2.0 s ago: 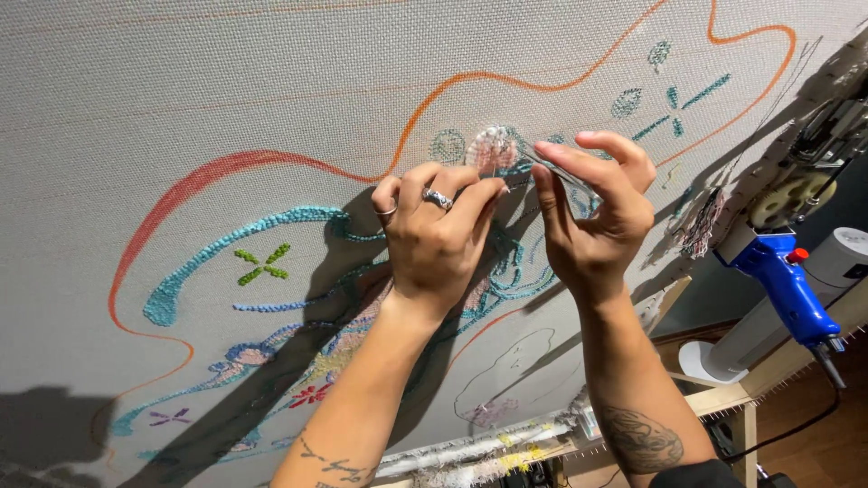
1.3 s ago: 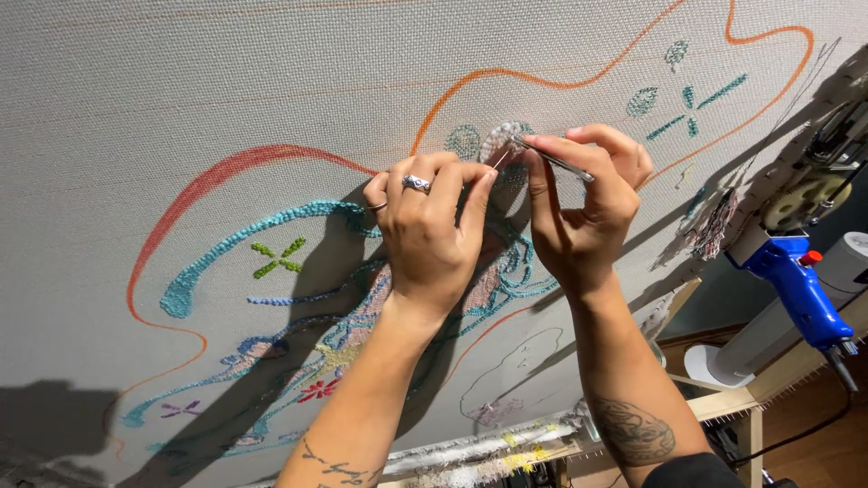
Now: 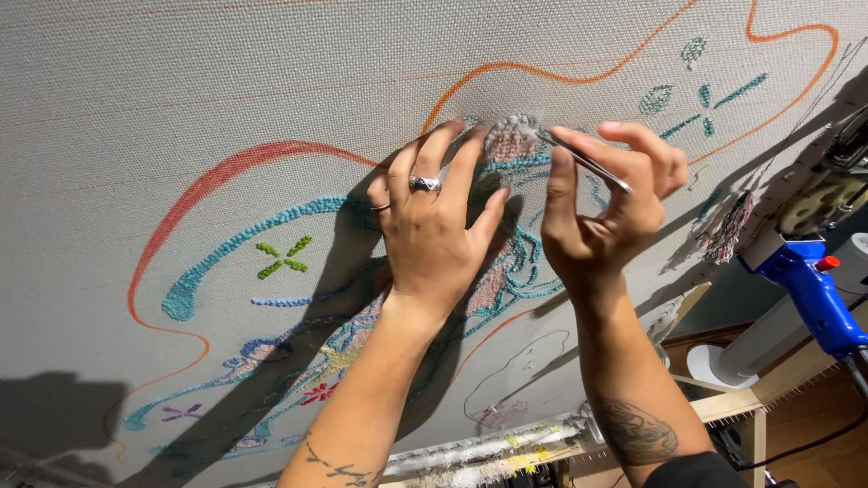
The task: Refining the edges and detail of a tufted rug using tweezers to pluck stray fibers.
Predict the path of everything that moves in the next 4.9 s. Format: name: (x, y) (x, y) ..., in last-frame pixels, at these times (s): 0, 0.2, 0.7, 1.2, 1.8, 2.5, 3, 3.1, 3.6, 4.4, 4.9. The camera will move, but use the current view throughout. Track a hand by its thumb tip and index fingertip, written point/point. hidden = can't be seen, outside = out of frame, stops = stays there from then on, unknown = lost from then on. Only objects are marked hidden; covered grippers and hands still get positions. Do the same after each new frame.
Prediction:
metal tweezers: (586, 161) (562, 149) (559, 149) (579, 153) (572, 145) (561, 143) (573, 165) (586, 161) (572, 140) (574, 147) (552, 138)
right hand: (555, 150)/(565, 138) (536, 143)/(549, 130) (538, 141)/(548, 123) (551, 144)/(559, 126) (545, 139)/(550, 120) (536, 142)/(541, 120) (535, 169)/(542, 157) (548, 156)/(559, 148) (540, 147)/(538, 130) (544, 158)/(539, 141) (529, 137)/(530, 117)

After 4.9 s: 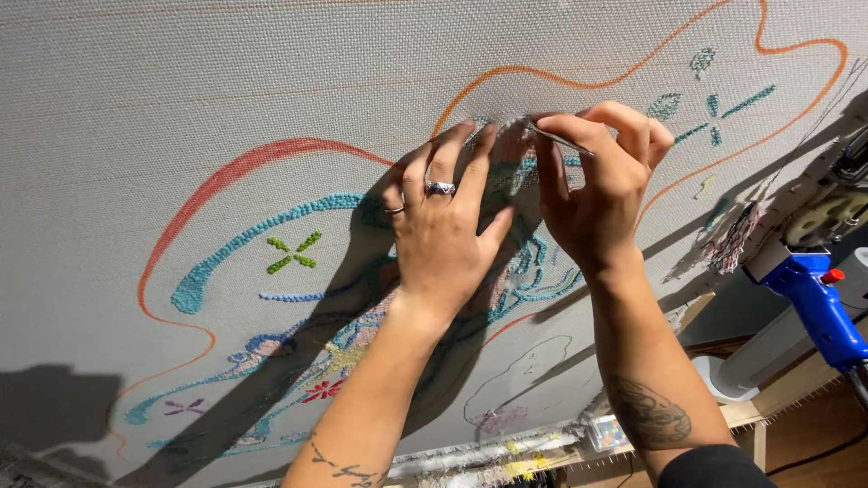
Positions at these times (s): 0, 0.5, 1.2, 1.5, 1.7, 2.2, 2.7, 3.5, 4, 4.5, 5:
metal tweezers: (562, 141) (602, 170) (582, 165) (571, 151) (567, 152) (570, 150) (578, 159) (576, 168) (617, 166) (582, 166) (608, 166)
left hand: (510, 210)/(491, 132) (518, 209)/(492, 135) (513, 211)/(492, 133) (510, 215)/(490, 132) (510, 214)/(495, 132) (509, 217)/(489, 132) (509, 217)/(488, 135) (515, 205)/(497, 134) (550, 197)/(517, 174) (515, 203)/(519, 199) (525, 208)/(523, 206)
right hand: (539, 140)/(540, 121) (560, 174)/(575, 156) (552, 164)/(550, 157) (544, 147)/(546, 129) (543, 143)/(543, 134) (546, 144)/(554, 127) (550, 159)/(555, 134) (546, 179)/(549, 158) (585, 175)/(596, 155) (550, 157)/(556, 145) (573, 162)/(583, 143)

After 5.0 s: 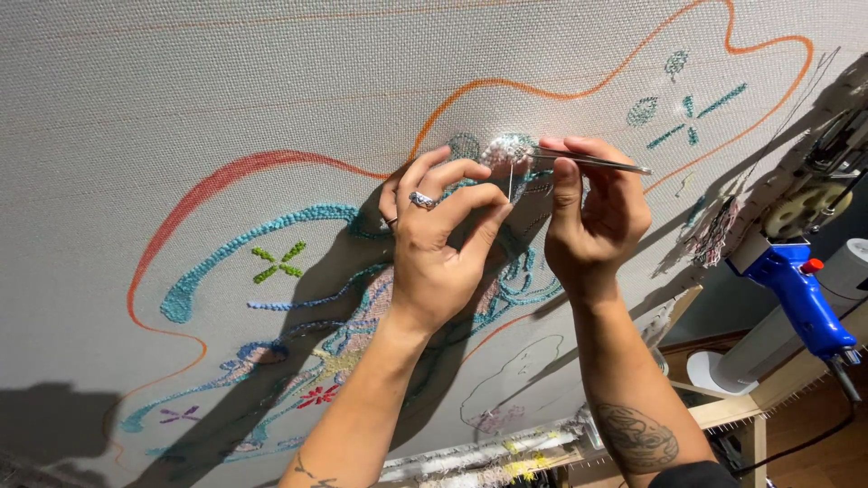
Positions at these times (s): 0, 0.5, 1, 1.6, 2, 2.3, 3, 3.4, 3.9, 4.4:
metal tweezers: (591, 161) (557, 167) (535, 179) (542, 185) (533, 181) (581, 190) (582, 175) (538, 168) (533, 171) (545, 171)
left hand: (511, 207)/(508, 204) (520, 221)/(500, 228) (495, 160)/(491, 137) (497, 158)/(494, 126) (498, 152)/(494, 129) (500, 154)/(496, 125) (488, 146)/(481, 139) (495, 163)/(488, 126) (488, 171)/(485, 127) (486, 171)/(484, 119)
right hand: (557, 159)/(566, 139) (532, 165)/(542, 147) (511, 160)/(519, 146) (522, 172)/(534, 161) (512, 163)/(517, 151) (548, 169)/(561, 165) (543, 160)/(560, 151) (507, 164)/(519, 144) (509, 164)/(514, 144) (517, 161)/(529, 144)

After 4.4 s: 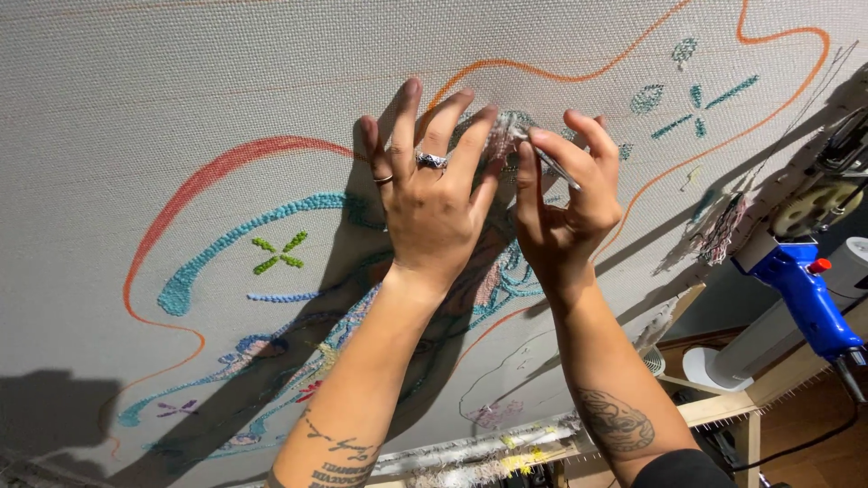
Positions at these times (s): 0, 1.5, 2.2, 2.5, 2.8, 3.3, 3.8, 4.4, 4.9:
metal tweezers: (552, 163) (544, 158) (583, 166) (577, 170) (543, 159) (602, 169) (616, 156) (609, 160) (549, 196)
left hand: (493, 163)/(492, 111) (494, 166)/(496, 115) (501, 165)/(496, 116) (497, 161)/(491, 119) (496, 158)/(492, 120) (509, 127)/(504, 124) (517, 138)/(493, 127) (532, 196)/(505, 184) (522, 231)/(507, 209)
right hand: (523, 153)/(536, 135) (517, 148)/(528, 132) (550, 150)/(558, 137) (538, 158)/(550, 137) (518, 151)/(520, 136) (559, 158)/(575, 143) (573, 141)/(589, 130) (566, 149)/(581, 139) (523, 173)/(539, 169)

